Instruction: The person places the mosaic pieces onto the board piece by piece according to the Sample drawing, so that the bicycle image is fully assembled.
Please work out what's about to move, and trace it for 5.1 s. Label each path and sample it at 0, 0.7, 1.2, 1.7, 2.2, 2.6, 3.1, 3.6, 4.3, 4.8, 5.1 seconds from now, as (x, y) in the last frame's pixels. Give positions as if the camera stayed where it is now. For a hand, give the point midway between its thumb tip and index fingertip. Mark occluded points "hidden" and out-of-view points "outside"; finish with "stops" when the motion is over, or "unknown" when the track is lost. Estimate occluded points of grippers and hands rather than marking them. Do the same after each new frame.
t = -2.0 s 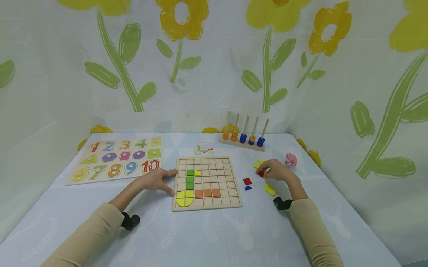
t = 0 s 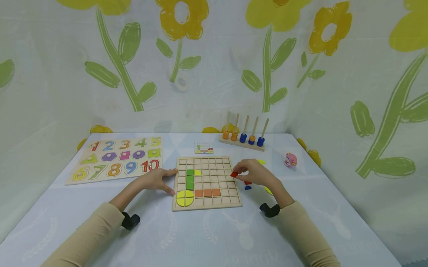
red quarter-circle mosaic piece: (234, 175) (224, 183) stops
red square mosaic piece: (247, 182) (247, 182) (247, 182) (247, 182) (247, 182) (247, 181) (246, 179) (239, 179) (231, 184) stops
right hand: (234, 176) (223, 185) (223, 186) (226, 183) (240, 180) (246, 181) (245, 181) (238, 180) (229, 185) (231, 183) (239, 171)

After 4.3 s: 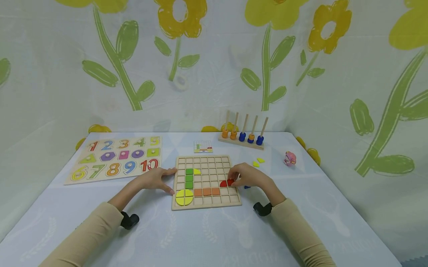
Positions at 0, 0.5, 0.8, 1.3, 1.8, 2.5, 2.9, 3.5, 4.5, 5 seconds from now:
yellow quarter-circle mosaic piece: (260, 160) (260, 160) (260, 160) (260, 160) (260, 160) (261, 161) (259, 163) (245, 173) (225, 190) (224, 192)
right hand: (229, 184) (230, 182) (238, 169) (252, 161) (259, 160) (259, 163) (258, 164) (243, 175) (222, 193) (223, 194)

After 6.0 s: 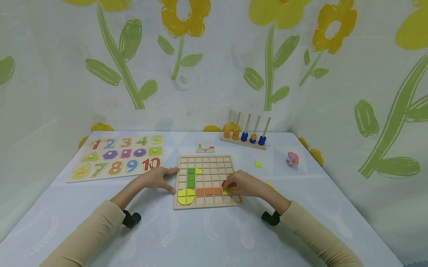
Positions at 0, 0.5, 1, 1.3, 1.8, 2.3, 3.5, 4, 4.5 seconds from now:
yellow quarter-circle mosaic piece: (257, 165) (257, 165) (257, 165) (257, 165) (257, 165) (258, 166) (247, 183) (238, 190) (233, 191)
right hand: (224, 193) (228, 190) (244, 175) (252, 169) (254, 167) (256, 169) (245, 184) (235, 191) (230, 193)

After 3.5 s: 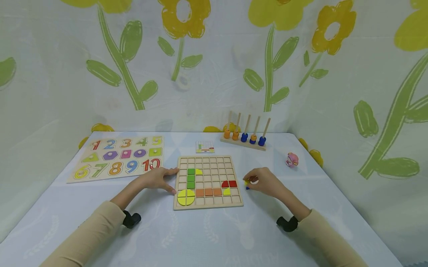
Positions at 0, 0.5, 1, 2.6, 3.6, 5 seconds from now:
yellow quarter-circle mosaic piece: (247, 183) (238, 191) (233, 191) stops
yellow quarter-circle mosaic piece: (269, 187) (269, 187) (269, 187) hidden (269, 186) (251, 190)
right hand: (245, 184) (235, 192) (230, 194) (253, 191) (266, 188) (250, 193)

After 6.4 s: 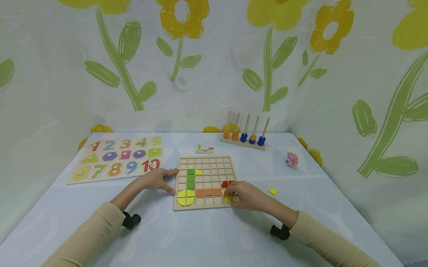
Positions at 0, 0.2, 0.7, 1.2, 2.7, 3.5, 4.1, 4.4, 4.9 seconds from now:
yellow quarter-circle mosaic piece: (273, 191) (273, 191) (273, 191) hidden (273, 192) (270, 194) (265, 194) (254, 194) (238, 197)
right hand: (227, 202) (226, 202) (226, 201) (235, 195) (273, 194) (269, 196) (264, 195) (253, 197) (237, 199)

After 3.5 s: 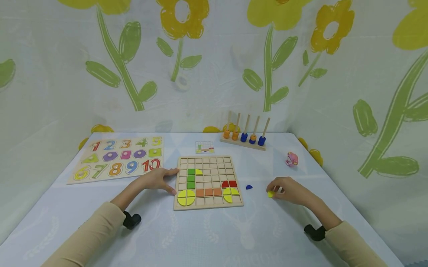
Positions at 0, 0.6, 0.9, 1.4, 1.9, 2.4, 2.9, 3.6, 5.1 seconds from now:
yellow quarter-circle mosaic piece: (270, 194) (265, 194) (254, 194) (238, 197) (235, 198) stops
right hand: (269, 196) (264, 195) (253, 197) (237, 199) (233, 202) (234, 201) (244, 190) (247, 191) (249, 191)

